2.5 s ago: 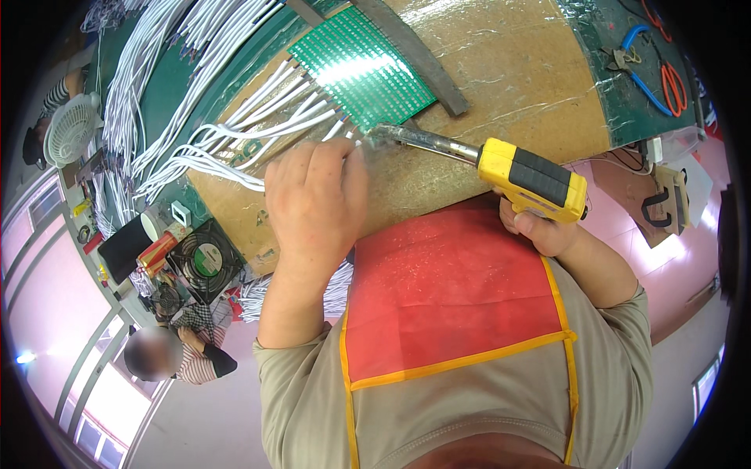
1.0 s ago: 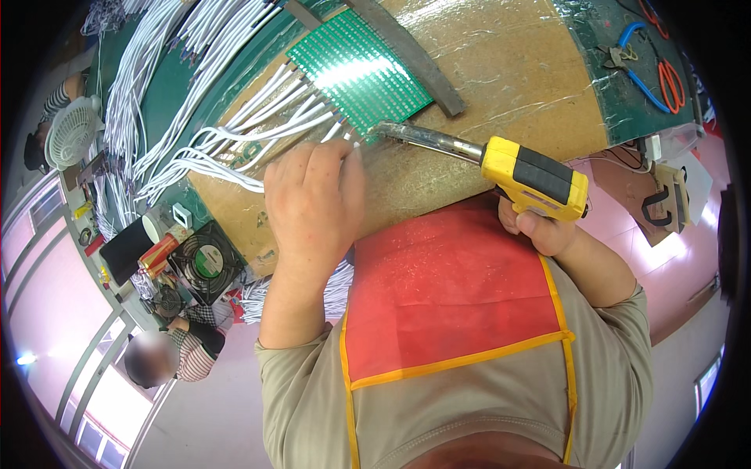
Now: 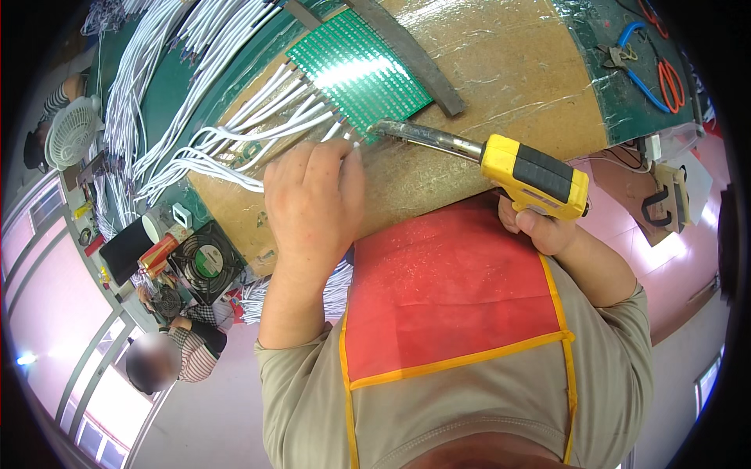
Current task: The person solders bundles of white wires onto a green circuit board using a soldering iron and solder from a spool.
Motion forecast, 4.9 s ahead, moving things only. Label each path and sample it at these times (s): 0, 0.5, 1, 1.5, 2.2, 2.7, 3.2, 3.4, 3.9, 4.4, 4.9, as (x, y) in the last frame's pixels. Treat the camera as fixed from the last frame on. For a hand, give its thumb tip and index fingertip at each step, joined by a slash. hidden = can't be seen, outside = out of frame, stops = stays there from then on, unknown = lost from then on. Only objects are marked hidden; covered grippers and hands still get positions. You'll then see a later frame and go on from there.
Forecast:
yellow soldering gun: (519, 170) (591, 104) hidden outside stops
green circuit board: (359, 74) (359, 74) (359, 74) (359, 74) (359, 74) (359, 74) (280, 26) (383, 67) (420, 76) (399, 67) (415, 78)
bundle of white wires: (235, 143) (229, 140) (219, 146) (215, 156) (207, 162) (221, 150) (205, 165) (241, 173) (251, 167) (266, 197) (269, 196)
long dark metal bar: (410, 50) (410, 50) (410, 50) (410, 50) (406, 21) (467, 15) stops
left hand: (354, 157)/(348, 156) (351, 157)/(346, 155) (353, 154)/(347, 155) (355, 154)/(347, 156) (352, 157)/(335, 150) (301, 96)/(287, 81) (244, 117)/(233, 105) (333, 147)/(328, 134) (304, 148)/(276, 129) (329, 171)/(303, 157) (320, 134)/(307, 122)
right hand: (514, 220)/(497, 184) (593, 168)/(549, 120) outside (612, 21)/(611, 9) (408, 32)/outside (468, 21)/outside outside outside (452, 48)/outside (422, 22)/outside (436, 35)/outside

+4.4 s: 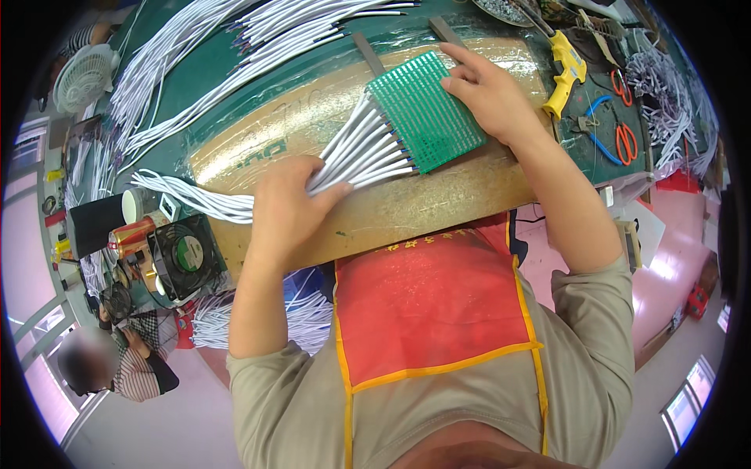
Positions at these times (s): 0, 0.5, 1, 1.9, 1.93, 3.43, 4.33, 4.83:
yellow soldering gun: (567, 59) (567, 59) (567, 59) (567, 59) (567, 59) (567, 59) (569, 59) (599, 72)
green circuit board: (426, 111) (440, 121) (436, 117) (438, 124) (437, 125) (416, 122) (424, 128) (424, 128)
bundle of white wires: (276, 197) (286, 193) (293, 189) (291, 187) (291, 188) (282, 202) stops
left hand: (343, 186)/(320, 169) (352, 148)/(339, 137) (383, 134)/(367, 102) (372, 110)/(368, 112) (371, 108)/(368, 110) (353, 107)/(350, 105) (363, 107)/(361, 106) (364, 114)/(363, 111)
right hand: (447, 82)/(444, 49) (462, 93)/(459, 51) (464, 135)/(462, 101) (433, 155)/(427, 124) (429, 157)/(423, 127) (466, 171)/(467, 140) (565, 94)/(578, 110) (597, 143)/(580, 106)

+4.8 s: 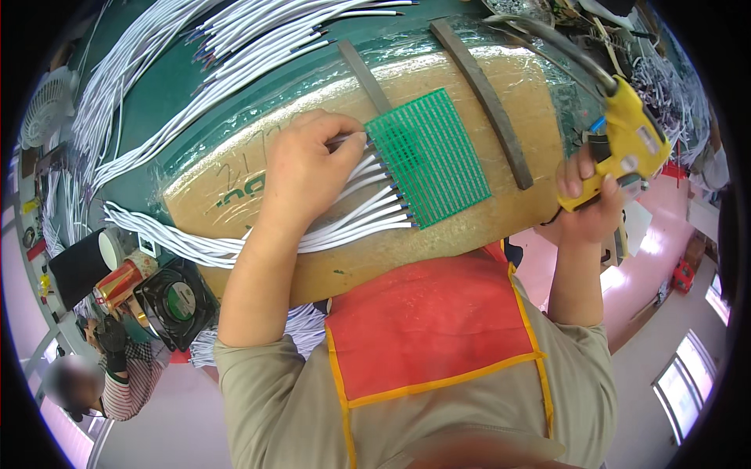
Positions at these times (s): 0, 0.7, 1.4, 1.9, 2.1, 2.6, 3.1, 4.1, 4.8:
yellow soldering gun: (628, 117) (508, 193) (504, 188) (500, 183) (499, 183) (499, 185) (515, 184) stops
left hand: (357, 140)/(355, 135) (359, 140)/(354, 136) (357, 138)/(352, 130) (357, 139)/(353, 135) (357, 138)/(350, 134) (358, 138)/(351, 131) (358, 139)/(350, 132) (361, 161)/(351, 156) (359, 157)/(353, 147)
right hand: (609, 185)/(593, 134) (496, 246)/(485, 219) (488, 239)/(481, 205) (489, 236)/(481, 201) (488, 234)/(480, 196) (486, 234)/(479, 193) (502, 235)/(487, 183) (497, 234)/(482, 181) (496, 234)/(480, 183)

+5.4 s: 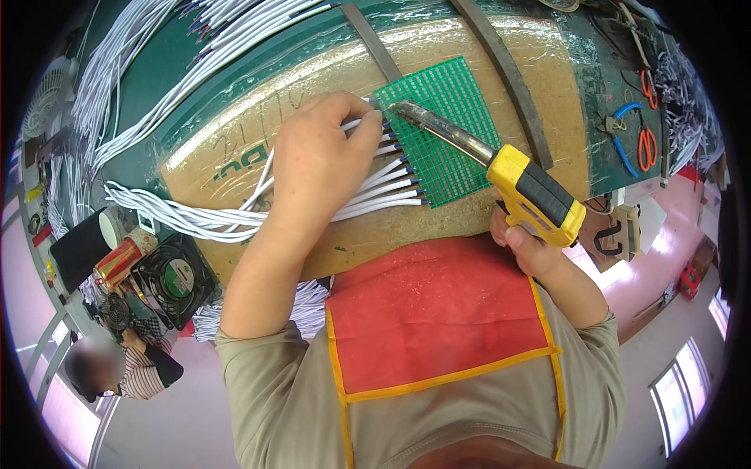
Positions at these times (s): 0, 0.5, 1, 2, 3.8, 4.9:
yellow soldering gun: (522, 185) (519, 182) (519, 180) (532, 192) (542, 191) (533, 210)
left hand: (373, 117)/(363, 119) (371, 117)/(362, 120) (372, 118)/(365, 119) (371, 133)/(356, 122) (367, 131)/(368, 125) (379, 145)/(375, 137)
right hand: (498, 232)/(496, 212) (500, 229)/(494, 211) (499, 229)/(494, 189) (511, 235)/(505, 212) (523, 240)/(507, 185) (506, 251)/(502, 228)

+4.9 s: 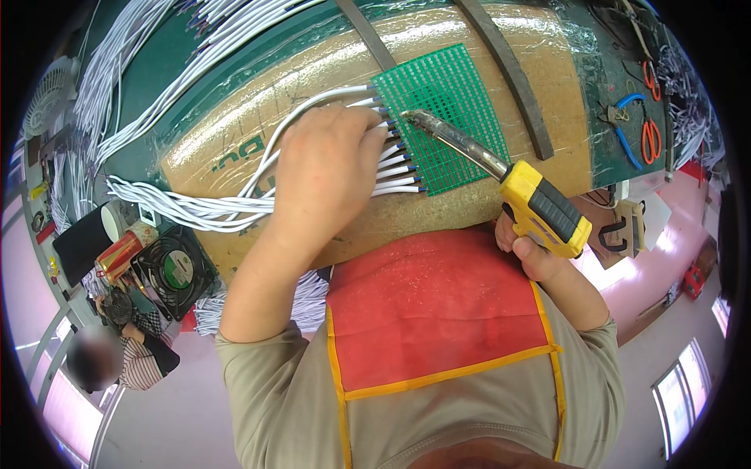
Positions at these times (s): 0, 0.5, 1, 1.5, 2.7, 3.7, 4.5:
yellow soldering gun: (534, 200) (530, 194) (530, 196) (543, 195) (545, 171) (533, 201) (530, 199)
left hand: (375, 134)/(371, 126) (383, 125)/(374, 128) (384, 127)/(373, 123) (384, 125)/(372, 122) (369, 140)/(366, 134) (391, 129)/(376, 129) (391, 129)/(376, 128)
right hand: (507, 243)/(502, 219) (508, 237)/(502, 205) (506, 236)/(502, 203) (513, 237)/(510, 195) (513, 226)/(506, 160) (506, 244)/(501, 207) (503, 238)/(501, 213)

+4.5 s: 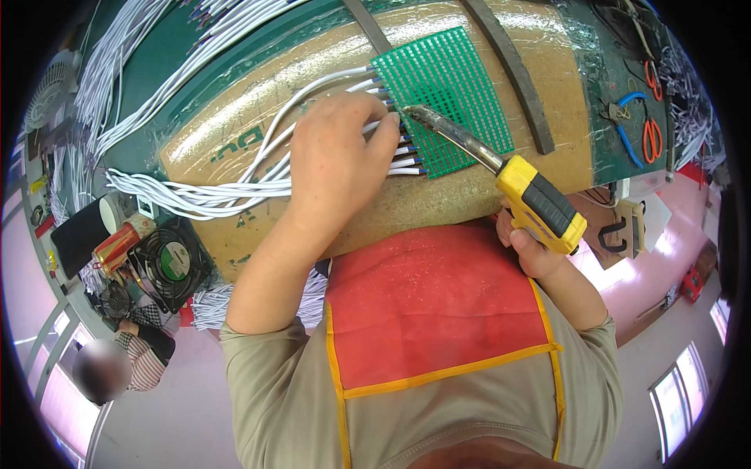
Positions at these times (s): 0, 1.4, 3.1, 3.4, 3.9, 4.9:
yellow soldering gun: (530, 195) (605, 131) (533, 220) (531, 216) (532, 212) (544, 218)
left hand: (391, 120)/(376, 120) (389, 120)/(375, 124) (383, 133)/(382, 122) (391, 131)/(385, 128) stops
right hand: (503, 234)/(501, 209) (609, 158)/(574, 129) (508, 258)/(509, 238) (504, 250)/(508, 236) (505, 246)/(504, 220) (512, 251)/(510, 225)

